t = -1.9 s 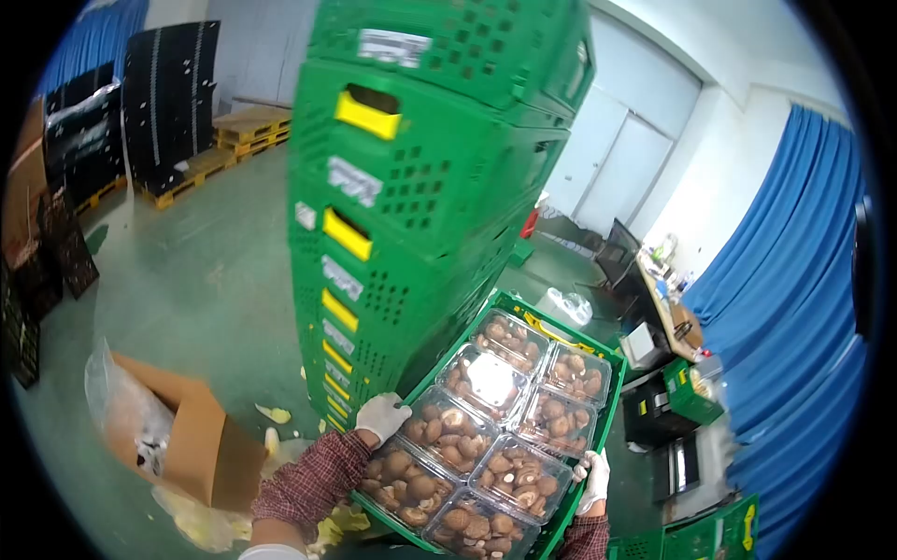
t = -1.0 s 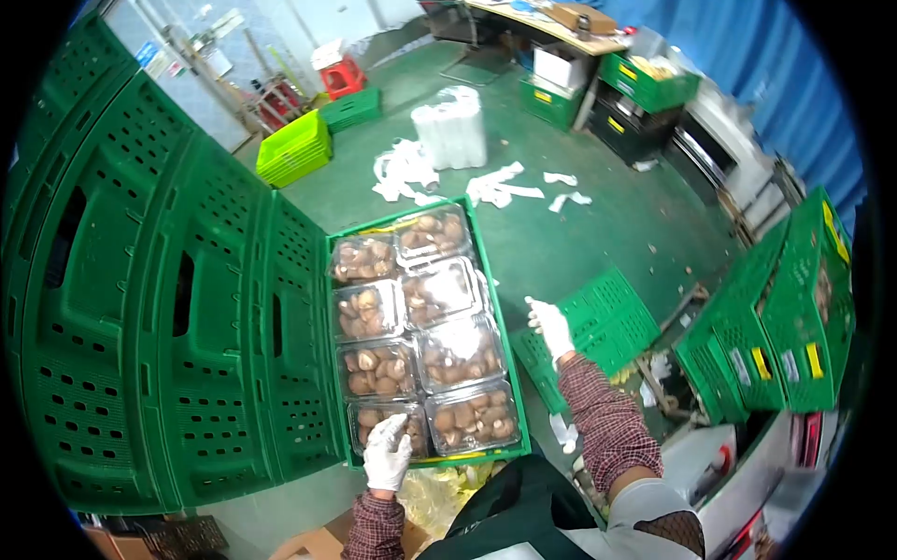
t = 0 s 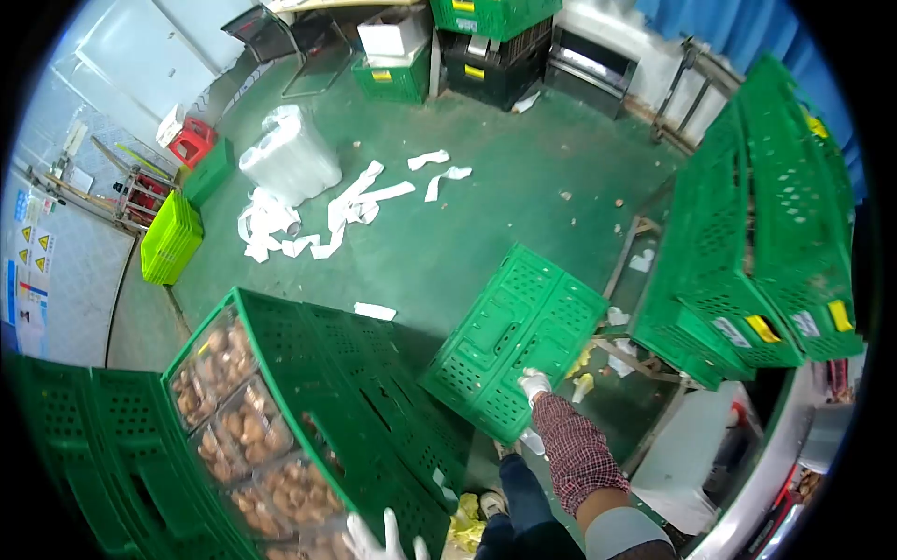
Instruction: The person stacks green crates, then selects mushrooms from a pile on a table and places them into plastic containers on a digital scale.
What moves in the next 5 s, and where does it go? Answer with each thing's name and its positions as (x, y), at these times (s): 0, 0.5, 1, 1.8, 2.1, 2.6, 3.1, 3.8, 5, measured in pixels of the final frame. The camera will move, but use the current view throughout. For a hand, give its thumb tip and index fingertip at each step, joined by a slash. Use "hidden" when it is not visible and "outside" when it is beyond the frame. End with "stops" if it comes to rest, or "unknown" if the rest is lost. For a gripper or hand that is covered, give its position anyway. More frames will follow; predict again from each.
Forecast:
empty green folding crate: (516, 343) (515, 353) (514, 366) outside hidden (740, 559) outside outside (723, 548)

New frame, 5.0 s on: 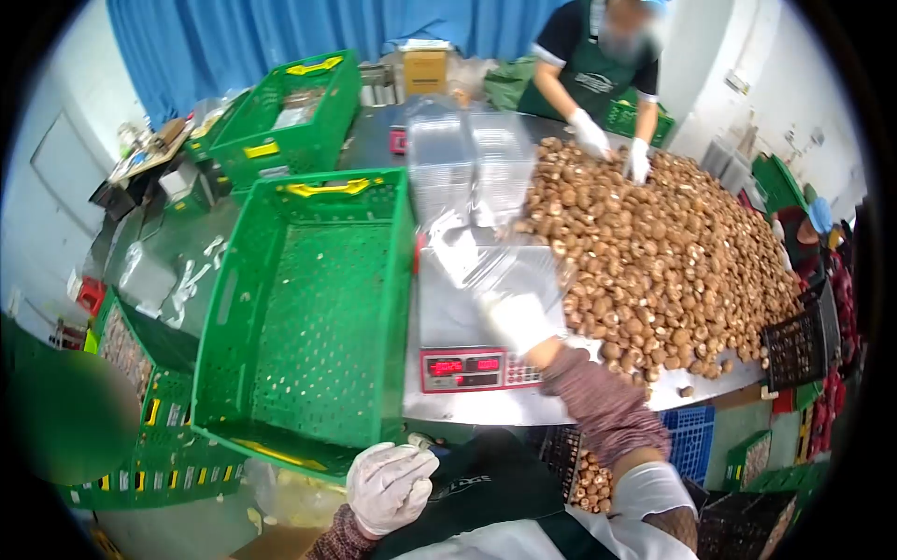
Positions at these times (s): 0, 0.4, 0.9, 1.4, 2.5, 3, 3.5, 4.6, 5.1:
clear plastic container: (484, 266) (491, 302) stops
small brown mushroom: hidden hidden hidden hidden (586, 336) (512, 302) (486, 302) (447, 313) (498, 308)
round brown mushroom: hidden hidden hidden hidden (637, 321) (597, 294) (508, 304) (465, 304) (507, 293)
left hand: (426, 476)/(434, 465) (542, 419)/(544, 413) (580, 380)/(592, 352) (584, 351)/(591, 341) (592, 307)/(602, 307) (519, 309)/(490, 284) (485, 299)/(469, 276) (469, 308)/(428, 285) (497, 323)/(492, 283)
right hand: (493, 309)/(491, 305) (606, 310)/(603, 297) (594, 384)/(595, 363) (617, 340)/(610, 333) (652, 315)/(638, 294) (626, 291)/(598, 267) (525, 315)/(532, 283) (473, 311)/(481, 293) (516, 310)/(523, 274)

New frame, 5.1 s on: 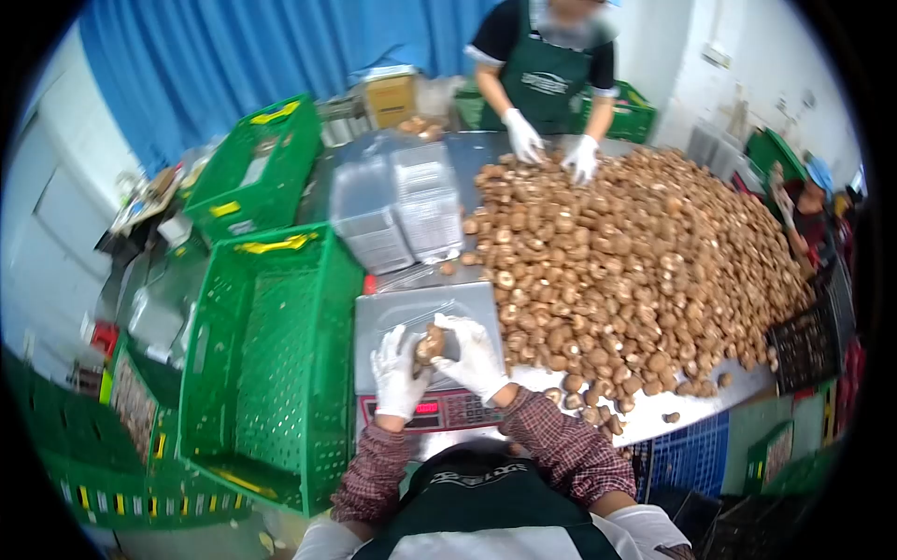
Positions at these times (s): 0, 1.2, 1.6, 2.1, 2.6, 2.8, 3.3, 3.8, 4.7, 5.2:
small brown mushroom: (422, 356) (410, 375) stops
brown mushroom: hidden hidden (557, 343) (486, 348) (437, 332) (446, 339) (458, 336) stops
brown mushroom: hidden hidden (574, 372) (520, 361) (596, 437) hidden hidden hidden hidden hidden
brown mushroom: hidden hidden hidden hidden hidden hidden hidden (539, 411) (411, 374) (407, 367)
brown mushroom: hidden hidden hidden hidden hidden hidden hidden (576, 372) (458, 351) (476, 341)
left hand: (424, 370)/(413, 332) (551, 419)/(561, 393) (515, 351)/(541, 350) (466, 343)/(507, 341) (441, 334)/(437, 324) (448, 352)/(437, 320) (529, 414)/(542, 399) (541, 423)/(549, 396) (394, 364)/(441, 357) (423, 374)/(413, 349)
right hand: (436, 359)/(440, 322) (596, 341)/(593, 322) (585, 342)/(550, 330) (529, 376)/(521, 339) (599, 421)/(590, 413) (603, 478)/(605, 467) (554, 433)/(555, 429) (593, 374)/(578, 369) (455, 369)/(449, 334) (496, 327)/(464, 324)

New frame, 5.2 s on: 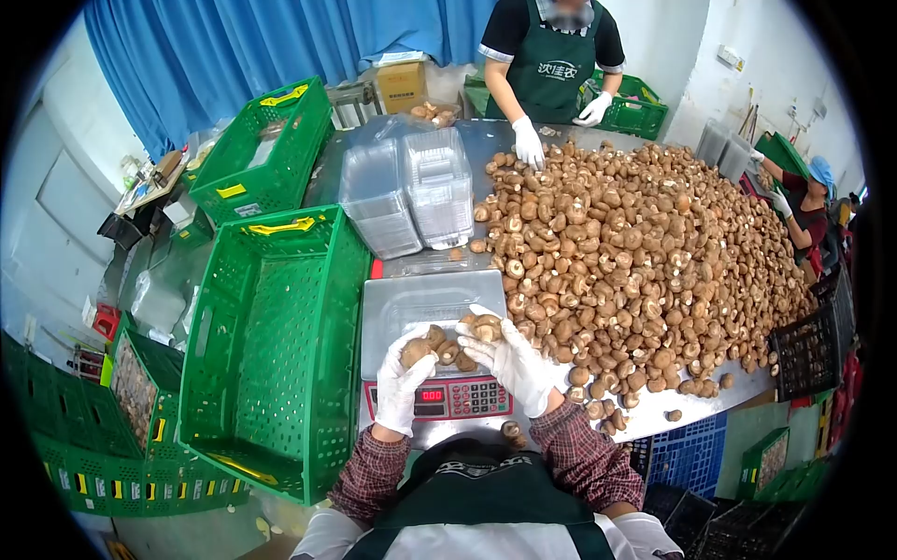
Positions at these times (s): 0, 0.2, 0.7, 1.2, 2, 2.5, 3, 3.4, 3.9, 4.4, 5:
brown mushroom: (485, 329) (458, 335) (467, 358) stops
handful of brown mushrooms: hidden hidden hidden hidden hidden hidden (556, 374) (522, 368) (403, 344) (418, 347) hidden
brown mushroom: hidden hidden hidden hidden hidden hidden (610, 409) (580, 394) (484, 325) (479, 333) hidden
left hand: (433, 361)/(423, 335) (436, 363)/(417, 334) (516, 442)/(534, 410) (535, 442)/(545, 431) (573, 402)/(591, 374) (571, 401)/(581, 386) (559, 370)/(560, 369) (503, 357)/(518, 354) (373, 336)/(394, 328) (406, 343)/(412, 333) (527, 381)/(530, 370)
right hand: (508, 315)/(475, 311) (511, 314)/(471, 310) (617, 458)/(607, 444) (579, 449)/(588, 425) (589, 402)/(589, 384) (610, 388)/(609, 367) (612, 393)/(609, 395) (577, 390)/(576, 377) (499, 313)/(474, 300) (484, 336)/(465, 313) (556, 380)/(554, 347)

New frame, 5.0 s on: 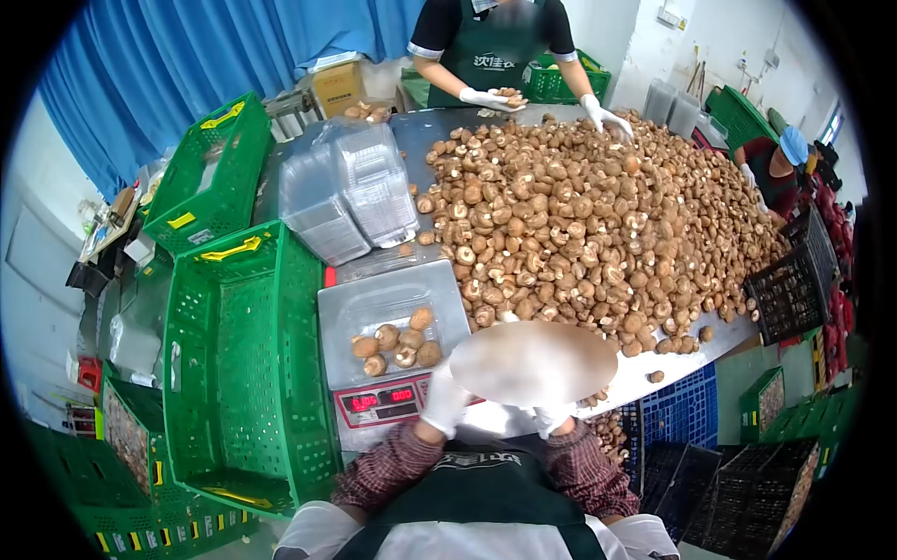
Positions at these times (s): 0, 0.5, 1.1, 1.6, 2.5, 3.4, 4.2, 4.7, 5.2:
left hand: (488, 368)/(491, 356) (560, 414)/(557, 392) (395, 346)/(390, 335) (530, 362)/(536, 349) (493, 329)/(520, 323) (412, 340)/(399, 310) (474, 355)/(482, 322) (590, 367)/(582, 318) (615, 421)/(627, 395)
right hand: (515, 364)/(510, 330) (560, 395)/(534, 395) (614, 453)/(624, 434) (618, 324)/(635, 286) (555, 349)/(554, 325) (637, 411)/(647, 388) (662, 349)/(676, 338) (639, 337)/(608, 337) (663, 412)/(643, 403)

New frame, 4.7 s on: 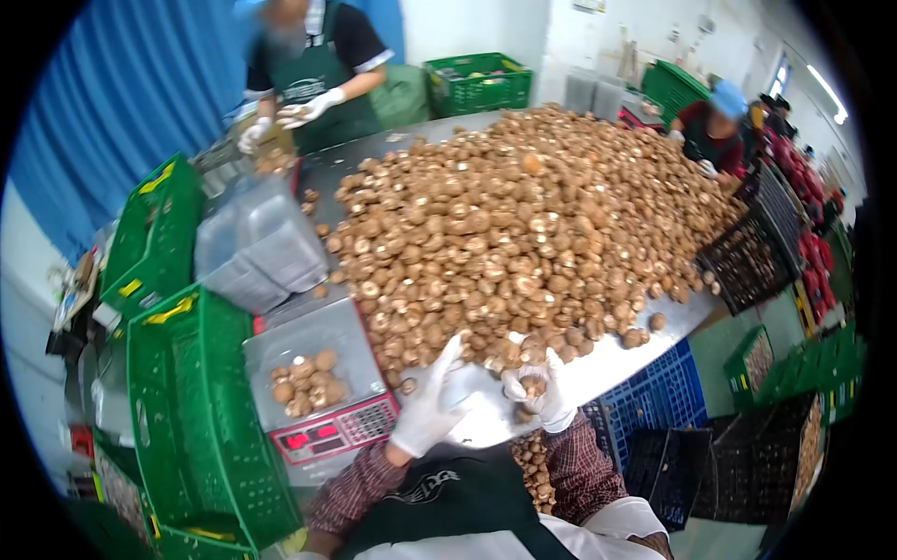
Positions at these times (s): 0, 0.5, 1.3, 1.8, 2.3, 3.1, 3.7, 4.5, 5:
large brown mushroom: hidden hidden (630, 334) (572, 366) (424, 396) hidden hidden hidden hidden
left hand: (477, 396)/(460, 346) (536, 441)/(545, 414) (518, 432)/(521, 408) (548, 414)/(543, 353) (440, 408)/(416, 373) (531, 463)/(541, 402) (507, 420)/(509, 385) (566, 405)/(576, 374) (582, 421)/(586, 387)
right hand: (547, 352)/(512, 355) (584, 430)/(564, 420) (624, 340)/(636, 323) (563, 372)/(554, 360) (424, 422)/(435, 381) (567, 443)/(581, 436) (647, 315)/(656, 298) (644, 364)/(633, 356) (610, 402)/(608, 392)

